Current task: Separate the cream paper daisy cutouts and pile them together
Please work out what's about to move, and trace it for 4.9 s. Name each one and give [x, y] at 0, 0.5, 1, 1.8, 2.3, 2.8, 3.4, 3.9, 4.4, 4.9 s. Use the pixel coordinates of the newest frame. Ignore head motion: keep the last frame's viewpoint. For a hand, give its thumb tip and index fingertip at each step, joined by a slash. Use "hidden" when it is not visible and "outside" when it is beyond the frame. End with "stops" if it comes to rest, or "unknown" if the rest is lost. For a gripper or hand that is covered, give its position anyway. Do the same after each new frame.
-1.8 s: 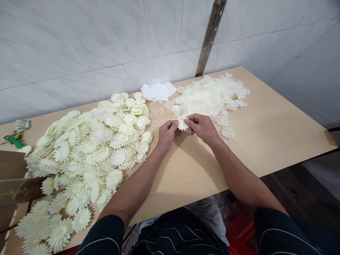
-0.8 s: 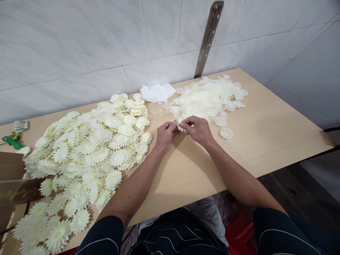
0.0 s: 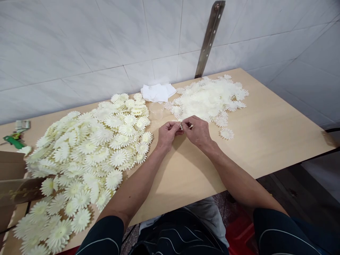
thick stack of cream daisy cutouts: [181, 127] [182, 123] [181, 126] [175, 139] [178, 138] [178, 138] [175, 137] [175, 137] [176, 138] [177, 139]
thin stack of cream daisy cutouts: hidden [193, 120] [193, 117] [186, 123] [182, 123] [183, 125] [184, 124] [183, 124] [183, 125] [186, 129]
left hand: [183, 120]/[179, 125] [180, 119]/[175, 124] [176, 123]/[174, 123] [185, 120]/[181, 124] [181, 122]/[179, 128] [181, 120]/[179, 126] [176, 117]/[179, 124] [176, 117]/[179, 124] [180, 118]/[180, 125] [186, 123]/[182, 127]
right hand: [183, 123]/[181, 126] [193, 114]/[194, 117] [191, 110]/[197, 115] [185, 117]/[191, 116] [177, 123]/[186, 127] [182, 121]/[189, 128] [184, 117]/[191, 127] [183, 114]/[192, 128] [180, 118]/[193, 127] [182, 117]/[199, 128]

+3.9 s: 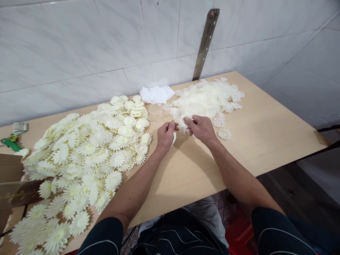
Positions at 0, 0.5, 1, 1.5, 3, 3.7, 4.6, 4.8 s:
left hand: [175, 118]/[178, 125] [179, 119]/[178, 126] [184, 123]/[181, 128] [177, 122]/[177, 125] [177, 123]/[178, 126] [179, 121]/[177, 128] [173, 119]/[174, 126] [177, 121]/[177, 126]
right hand: [182, 115]/[190, 129] [178, 119]/[191, 128] [180, 118]/[197, 129] [177, 127]/[189, 133] [177, 122]/[187, 130] [175, 121]/[187, 134] [198, 109]/[201, 112] [202, 106]/[203, 105]

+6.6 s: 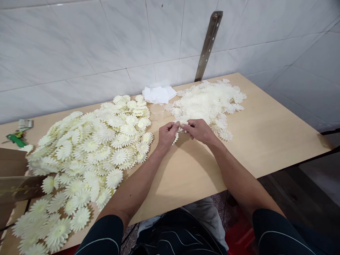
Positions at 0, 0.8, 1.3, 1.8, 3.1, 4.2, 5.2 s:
thin stack of cream daisy cutouts: [181, 129] [179, 124] [178, 121] [179, 122] [183, 125] [182, 126] [182, 129]
left hand: [182, 120]/[177, 130] [175, 116]/[174, 123] [175, 115]/[174, 122] [177, 116]/[176, 123] [182, 121]/[181, 128] [179, 119]/[179, 127] [182, 121]/[179, 128]
right hand: [177, 124]/[187, 133] [178, 126]/[187, 132] [185, 124]/[188, 120] [185, 114]/[185, 117] [186, 115]/[188, 121] [183, 121]/[188, 130] [176, 127]/[188, 133]

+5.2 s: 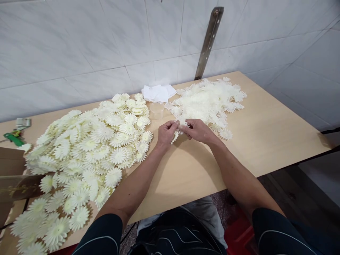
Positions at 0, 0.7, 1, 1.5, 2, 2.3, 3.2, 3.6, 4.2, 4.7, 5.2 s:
thick stack of cream daisy cutouts: [175, 136] [170, 131] [171, 132] [175, 136] [178, 138] [178, 138] [177, 135] [174, 137] [180, 124] [180, 126] [181, 127]
thin stack of cream daisy cutouts: [181, 128] [177, 122] [177, 121] [182, 123] [182, 125] [182, 126] hidden hidden hidden hidden hidden
single cream daisy cutout: hidden [186, 122] [186, 119] [197, 120] hidden hidden hidden hidden hidden hidden hidden
left hand: [182, 120]/[178, 126] [173, 113]/[172, 122] [174, 113]/[173, 122] [180, 119]/[178, 125] [181, 121]/[179, 126] [181, 120]/[179, 124] [174, 118]/[176, 123] [169, 117]/[172, 123] [179, 119]/[176, 126] [180, 119]/[175, 129] [179, 119]/[175, 130]
right hand: [175, 126]/[187, 132] [182, 127]/[186, 127] [185, 126]/[185, 121] [195, 108]/[196, 115] [179, 121]/[184, 127] [180, 121]/[188, 129] [201, 106]/[201, 112] [171, 133]/[178, 138] [178, 120]/[184, 126] [179, 117]/[189, 128] [174, 121]/[183, 129]

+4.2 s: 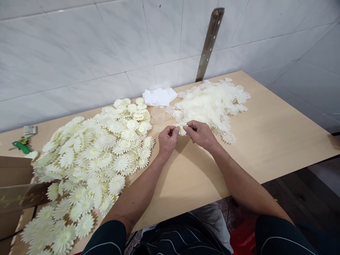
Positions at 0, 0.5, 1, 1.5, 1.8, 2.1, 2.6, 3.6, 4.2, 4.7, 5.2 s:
thick stack of cream daisy cutouts: [182, 129] [182, 132] [183, 132] [182, 129] [182, 131] [183, 130] [183, 130] [189, 136] [191, 138] [191, 138] [183, 131]
left hand: [181, 124]/[178, 131] [181, 124]/[177, 135] [181, 125]/[177, 135] [181, 125]/[177, 132] [181, 125]/[178, 132] [183, 124]/[180, 131] [182, 123]/[178, 133] [184, 132]/[181, 138] [188, 137]/[186, 141] [189, 137]/[186, 141] [177, 129]/[175, 134]
right hand: [180, 126]/[186, 131] [181, 122]/[192, 133] [176, 127]/[185, 134] [179, 126]/[181, 128] [180, 125]/[187, 133] [182, 124]/[190, 133] [185, 124]/[183, 125] [178, 123]/[174, 117] [162, 124]/[167, 127] [161, 106]/[154, 101] [159, 117]/[165, 122]

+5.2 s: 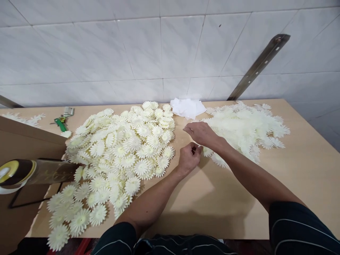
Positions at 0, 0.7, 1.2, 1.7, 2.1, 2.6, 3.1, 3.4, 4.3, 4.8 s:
thick stack of cream daisy cutouts: [207, 151] [202, 146] [204, 146] [205, 146] [204, 146] [204, 146] [205, 146] [205, 147] [205, 149] [206, 146]
left hand: [201, 146]/[198, 151] [201, 140]/[196, 146] [202, 143]/[200, 147] [203, 141]/[199, 147] [203, 140]/[199, 147] [203, 141]/[198, 146] [204, 141]/[200, 147] [206, 142]/[201, 148] [206, 142]/[201, 147] [208, 144]/[202, 145]
right hand: [184, 129]/[189, 135] [202, 127]/[205, 131] [200, 142]/[203, 143] [204, 144]/[216, 153] [205, 146]/[207, 150] [209, 139]/[212, 148] [235, 135]/[236, 127] [200, 145]/[206, 146] [202, 146]/[210, 154] [204, 141]/[213, 153]

